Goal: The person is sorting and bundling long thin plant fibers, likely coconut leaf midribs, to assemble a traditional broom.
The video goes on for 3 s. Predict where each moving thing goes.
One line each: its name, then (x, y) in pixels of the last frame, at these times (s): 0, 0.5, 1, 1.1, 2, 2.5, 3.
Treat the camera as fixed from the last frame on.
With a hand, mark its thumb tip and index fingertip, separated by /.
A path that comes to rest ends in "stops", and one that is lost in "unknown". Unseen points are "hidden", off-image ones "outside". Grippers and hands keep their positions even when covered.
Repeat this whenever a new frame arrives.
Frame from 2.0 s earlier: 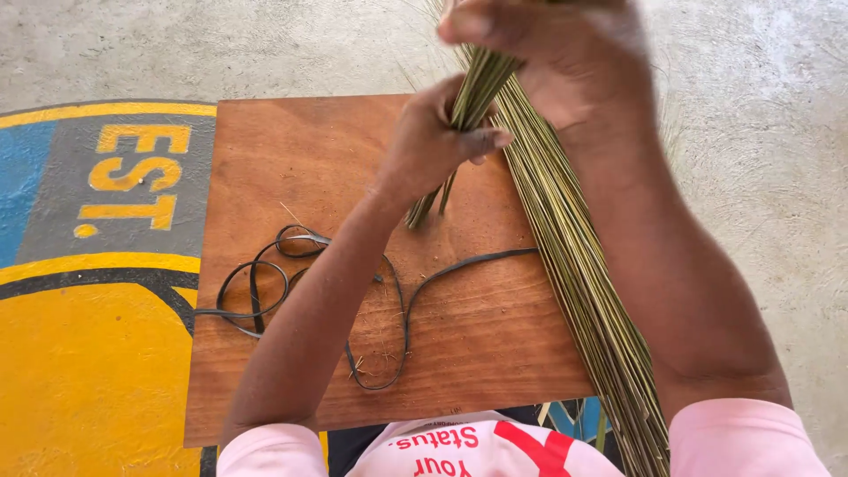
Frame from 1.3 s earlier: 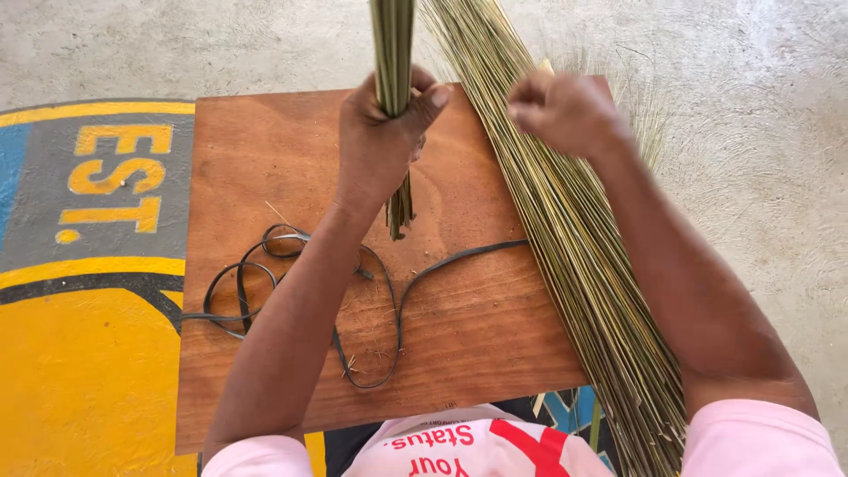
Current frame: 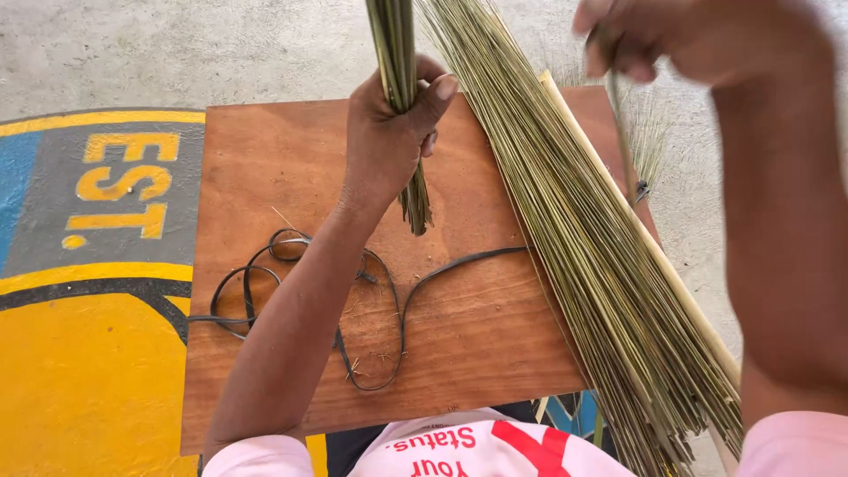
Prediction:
handful of green coconut leaf midribs: (399, 80) (402, 87) (440, 85) (439, 80) (463, 100) (466, 90) (450, 87)
left hand: (451, 81)/(445, 90) (449, 117)/(439, 120) (484, 101)/(475, 99) (491, 71)/(478, 70) (472, 174)/(500, 143) (502, 138)/(482, 98) (470, 125)/(468, 112)

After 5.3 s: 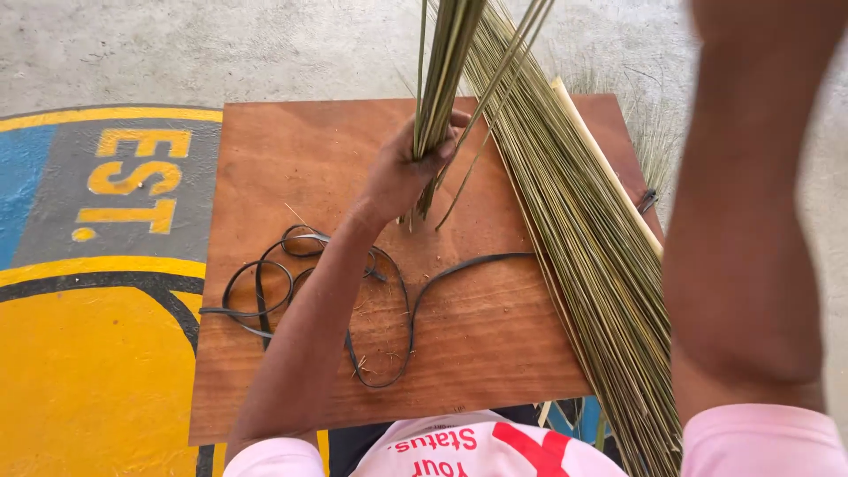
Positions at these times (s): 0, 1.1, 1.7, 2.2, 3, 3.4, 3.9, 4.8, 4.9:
handful of green coconut leaf midribs: (441, 86) (451, 58) (518, 81) (470, 70) (432, 73) (431, 86) (427, 90) (425, 92) (420, 92)
left hand: (456, 145)/(459, 130) (469, 177)/(469, 167) (473, 195)/(476, 145) (455, 187)/(442, 155) (458, 203)/(453, 193) (456, 200)/(451, 190) stops

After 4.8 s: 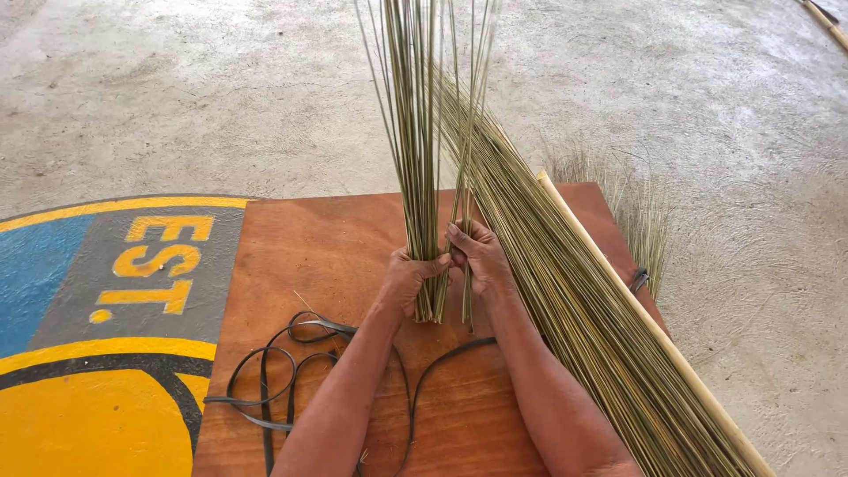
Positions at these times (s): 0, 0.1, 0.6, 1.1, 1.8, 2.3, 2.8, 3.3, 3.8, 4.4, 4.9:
left hand: (449, 257)/(446, 255) (447, 257)/(444, 254) (450, 259)/(444, 257) (437, 244)/(435, 251) (440, 243)/(439, 247) (447, 253)/(446, 255) (449, 256)/(447, 252) (449, 255)/(447, 251) (446, 254)/(444, 250) (450, 257)/(446, 256) (443, 249)/(439, 253)

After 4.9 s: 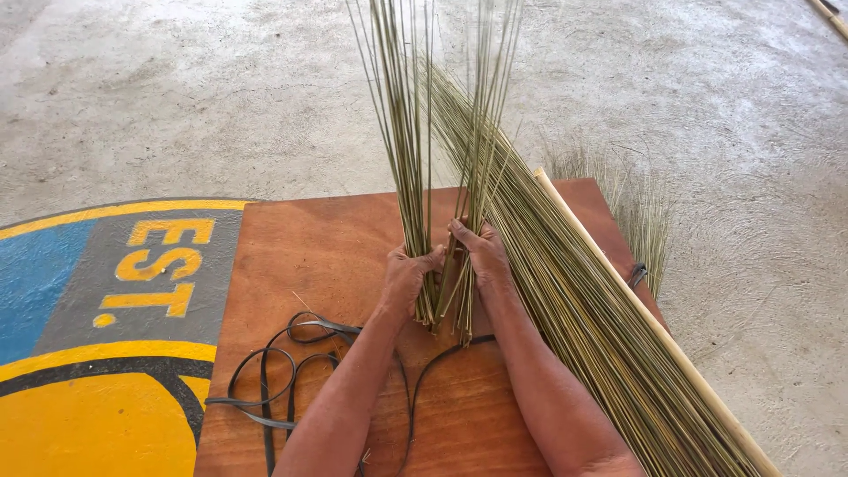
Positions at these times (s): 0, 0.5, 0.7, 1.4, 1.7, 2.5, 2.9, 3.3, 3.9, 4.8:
handful of green coconut leaf midribs: (412, 175) (433, 176) (443, 177) (445, 176) (453, 177) (458, 176) (468, 177) (469, 177) (477, 177) (481, 177)
left hand: (442, 249)/(439, 253) (447, 250)/(445, 257) (452, 254)/(450, 259) (450, 252)/(448, 260) (452, 252)/(455, 259) (450, 251)/(450, 264) (448, 248)/(450, 259) (442, 249)/(444, 254) (448, 249)/(447, 259) (450, 249)/(446, 263)

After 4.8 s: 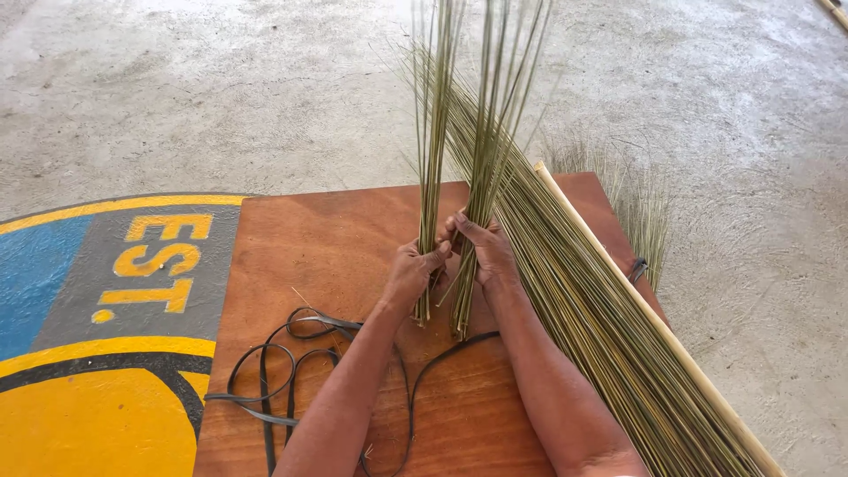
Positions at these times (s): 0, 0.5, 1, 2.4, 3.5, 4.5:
left hand: (451, 244)/(447, 259) (457, 249)/(460, 262) (436, 238)/(432, 248) (438, 240)/(440, 251) (436, 239)/(439, 253) (440, 241)/(441, 259)

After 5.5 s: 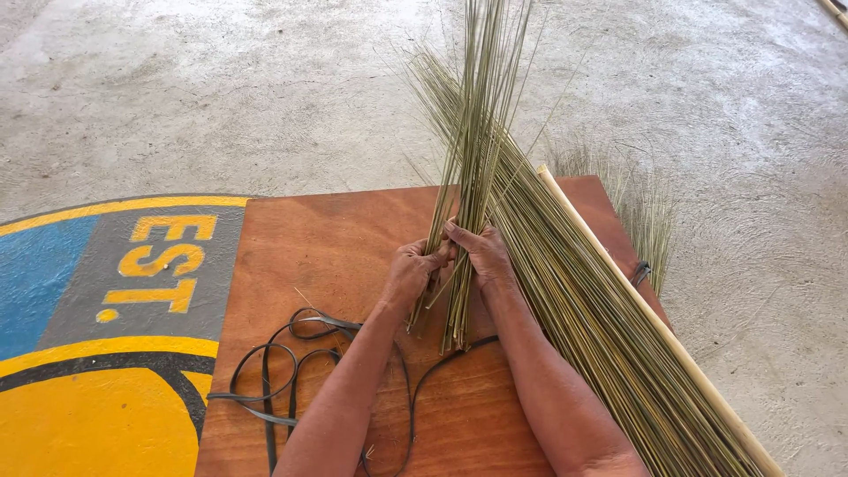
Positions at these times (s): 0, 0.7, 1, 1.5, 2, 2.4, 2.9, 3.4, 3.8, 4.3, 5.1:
handful of green coconut leaf midribs: (476, 175) (485, 173) (482, 173) (482, 172) (483, 172) (481, 171) (474, 158) (475, 133) (453, 144) (455, 173) (384, 166)
left hand: (445, 243)/(452, 253) (436, 240)/(442, 263) (443, 243)/(452, 261) (426, 236)/(436, 255) (436, 241)/(443, 255) (444, 246)/(454, 255) (449, 226)/(450, 216) (474, 223)/(465, 189) (478, 224)/(470, 205) (495, 209)/(481, 176) (454, 129)/(440, 127)
right hand: (447, 226)/(449, 227) (451, 223)/(456, 217) (445, 229)/(453, 221) (454, 225)/(453, 224) (451, 222)/(454, 215) (447, 226)/(454, 220) (440, 200)/(442, 191) (427, 182)/(433, 155) (416, 189)/(421, 143) (403, 138)/(424, 92) (529, 116)/(535, 109)

